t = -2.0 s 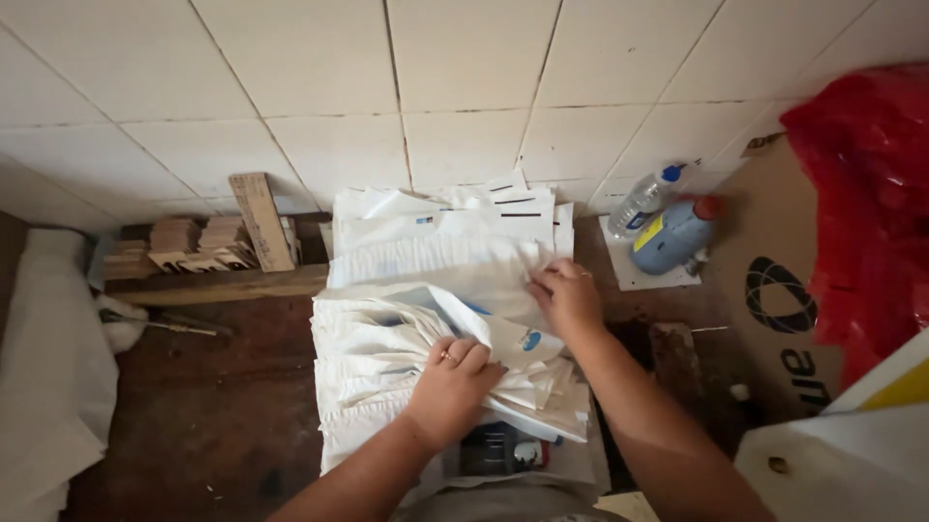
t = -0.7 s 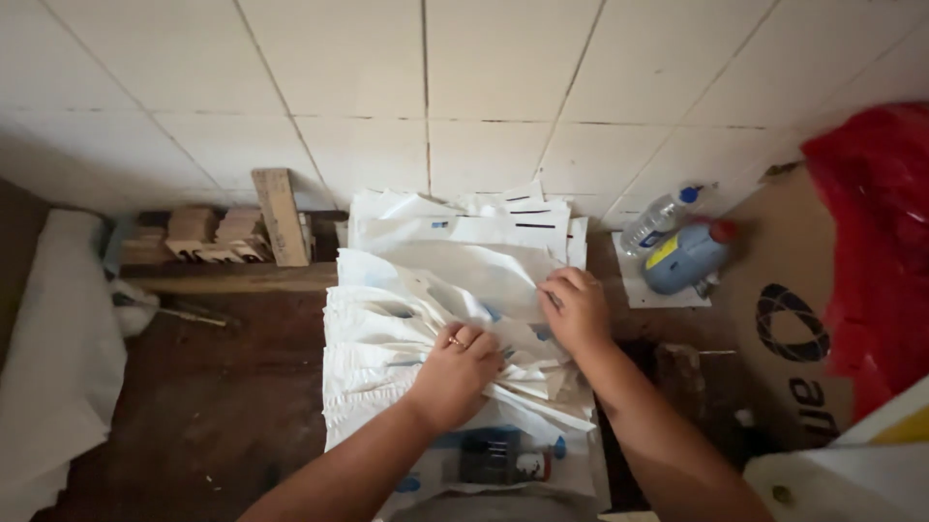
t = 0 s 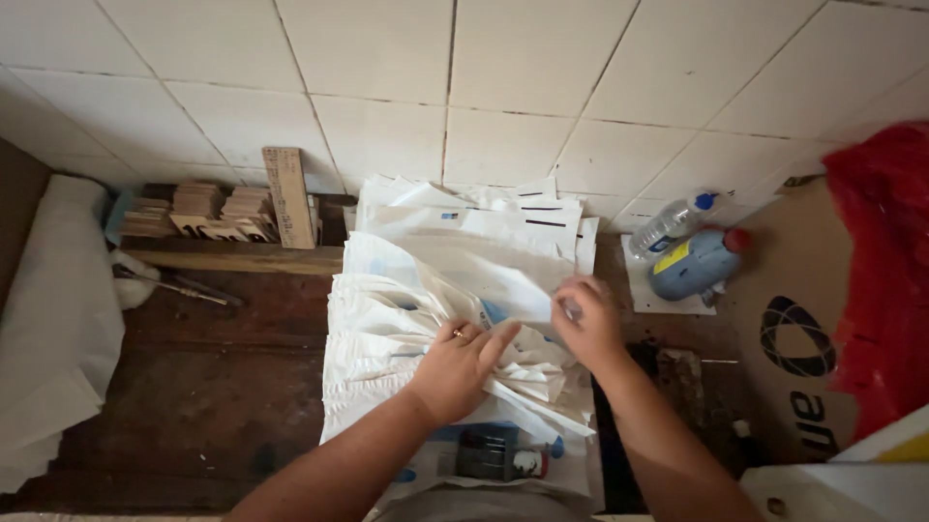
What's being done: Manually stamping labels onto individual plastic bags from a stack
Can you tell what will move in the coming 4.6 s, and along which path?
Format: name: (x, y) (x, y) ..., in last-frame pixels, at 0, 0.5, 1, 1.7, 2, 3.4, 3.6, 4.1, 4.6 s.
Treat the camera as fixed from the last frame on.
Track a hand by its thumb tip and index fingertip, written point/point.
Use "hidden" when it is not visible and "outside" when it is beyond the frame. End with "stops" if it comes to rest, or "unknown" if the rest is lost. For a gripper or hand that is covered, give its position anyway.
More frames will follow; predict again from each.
left hand: (481, 377)/(513, 325) (489, 377)/(495, 364) (486, 378)/(499, 362) (488, 380)/(505, 355) (481, 382)/(514, 316) (487, 390)/(514, 301) (489, 386)/(504, 347) (491, 380)/(497, 357) (491, 378)/(497, 359)
right hand: (554, 303)/(554, 299) (553, 292)/(553, 288) (562, 294)/(564, 291) (554, 298)/(557, 294) (549, 324)/(549, 319) (545, 349)/(542, 342) (553, 305)/(562, 287) (552, 309)/(583, 281) (559, 310)/(576, 289)

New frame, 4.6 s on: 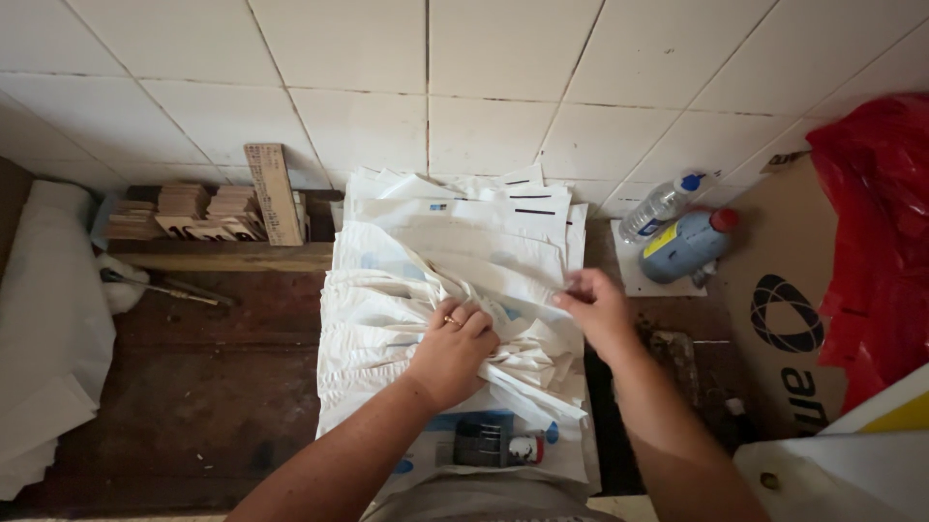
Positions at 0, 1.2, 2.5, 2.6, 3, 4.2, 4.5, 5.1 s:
left hand: (484, 367)/(489, 348) (479, 370)/(491, 346) (479, 384)/(490, 349) (477, 388)/(491, 350) (478, 389)/(493, 346) (481, 381)/(495, 351) (483, 376)/(499, 347) (482, 395)/(502, 337)
right hand: (551, 298)/(567, 276) (537, 339)/(539, 333) (539, 321)/(546, 302) (544, 314)/(547, 299) (549, 322)/(549, 314) (546, 314)/(529, 303) (528, 353)/(539, 307) (540, 288)/(538, 268)

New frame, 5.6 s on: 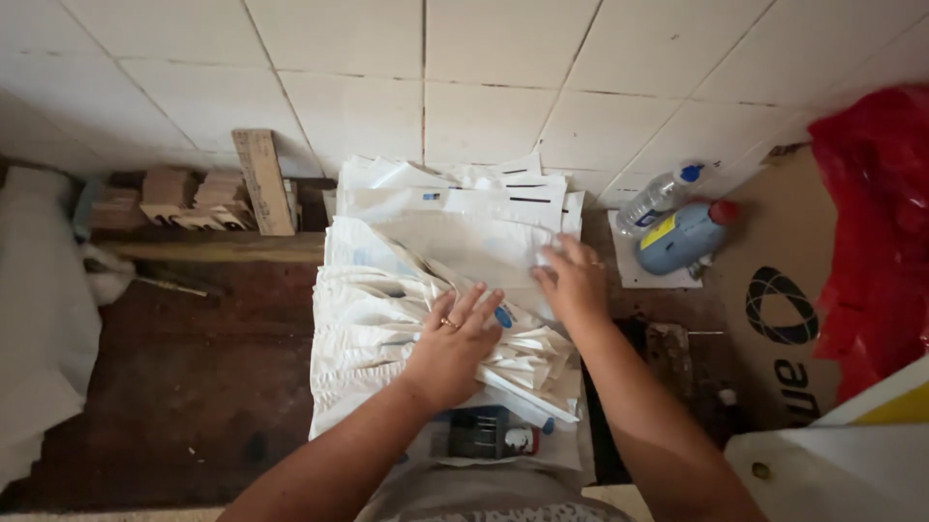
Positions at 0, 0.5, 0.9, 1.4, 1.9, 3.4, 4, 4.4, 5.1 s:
right hand: (536, 271)/(542, 251) (516, 340)/(513, 333) (534, 275)/(535, 271) (533, 277)/(533, 270) (531, 277)/(537, 260) (510, 302)/(515, 301) (518, 250)/(535, 234) (532, 241)/(544, 219) (534, 274)/(537, 254)

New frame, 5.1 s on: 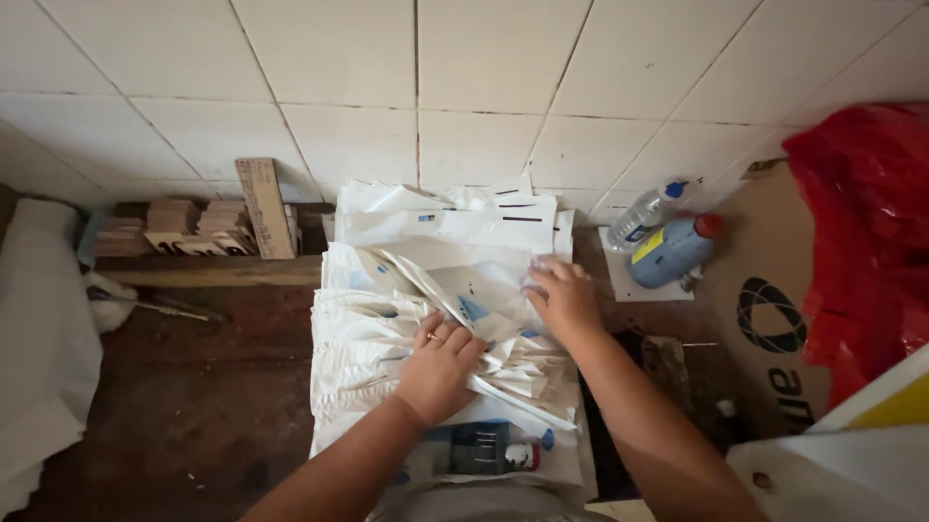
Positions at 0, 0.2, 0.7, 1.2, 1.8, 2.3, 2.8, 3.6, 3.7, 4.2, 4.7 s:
left hand: (475, 382)/(484, 350) (472, 381)/(484, 351) (479, 376)/(482, 354) (473, 387)/(491, 328) (475, 375)/(493, 339) (474, 380)/(494, 344) (475, 383)/(486, 349) (472, 386)/(489, 347) (472, 389)/(491, 342) stops
right hand: (525, 291)/(528, 271) (528, 285)/(527, 281) (526, 298)/(529, 282) (517, 326)/(514, 319) (530, 296)/(529, 280) (506, 347)/(506, 330) (535, 298)/(538, 294) (530, 313)/(532, 309) (517, 331)/(524, 308) (530, 302)/(532, 297) (534, 304)/(539, 303)

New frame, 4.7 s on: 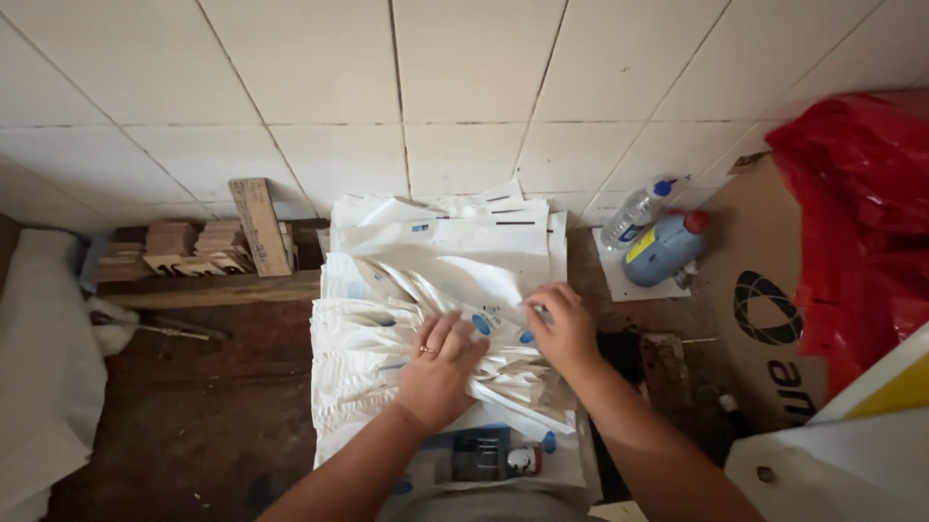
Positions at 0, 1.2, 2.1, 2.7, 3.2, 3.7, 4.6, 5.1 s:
bunch of white plastic bags: (433, 338) (429, 319) (444, 311) (444, 332) (445, 341) stops
blue-grey ink bottle with yellow label: (662, 249) (662, 249) (662, 249) (662, 249) (662, 249) (662, 249) (677, 268) (617, 438)
red bottle cap with applicator rod: (695, 222) (695, 222) (695, 222) (695, 222) (695, 222) (695, 222) (719, 261) (681, 432)
left hand: (469, 379)/(487, 343) (498, 418)/(510, 407) (450, 335)/(440, 280) (448, 376)/(450, 339) (435, 447)/(442, 388) (435, 447)/(439, 384) (574, 495)/(560, 433) (625, 483)/(610, 395)
right hand: (526, 306)/(531, 304) (510, 339)/(520, 311) (473, 337)/(470, 287) (573, 459)/(565, 438) (602, 439)/(615, 409) (598, 396)/(652, 366) (659, 283)/(725, 248) (672, 457)/(669, 403)

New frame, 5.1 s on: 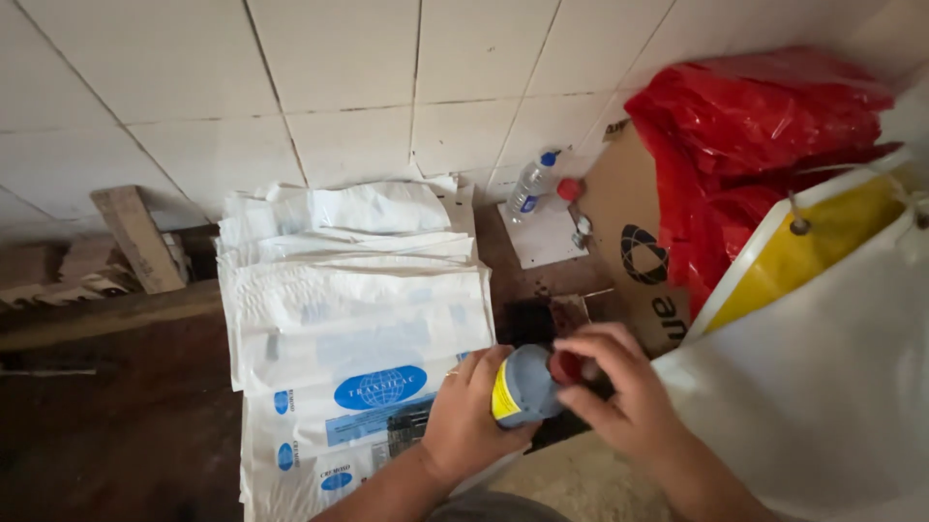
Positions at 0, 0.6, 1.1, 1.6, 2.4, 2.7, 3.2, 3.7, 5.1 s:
blue-grey ink bottle with yellow label: (524, 387) (509, 405) (504, 395) (505, 389) (496, 380) (498, 386) (493, 383) (495, 378) (513, 367)
red bottle cap with applicator rod: (566, 367) (557, 390) (550, 380) (553, 376) (544, 362) (549, 371) (570, 361) (668, 351) (721, 350)
left hand: (533, 424)/(513, 349) (502, 450)/(516, 370) (496, 440)/(500, 358) (495, 431)/(501, 353) (492, 422)/(494, 347) (491, 430)/(497, 350) (492, 428)/(493, 349) (496, 419)/(492, 343) (512, 410)/(506, 331)
right hand: (561, 389)/(556, 345) (562, 408)/(543, 384) (557, 396)/(537, 371) (556, 396)/(539, 371) (544, 383)/(530, 357) (551, 390)/(533, 370) (574, 383)/(551, 350) (657, 370)/(650, 332) (708, 364)/(710, 331)

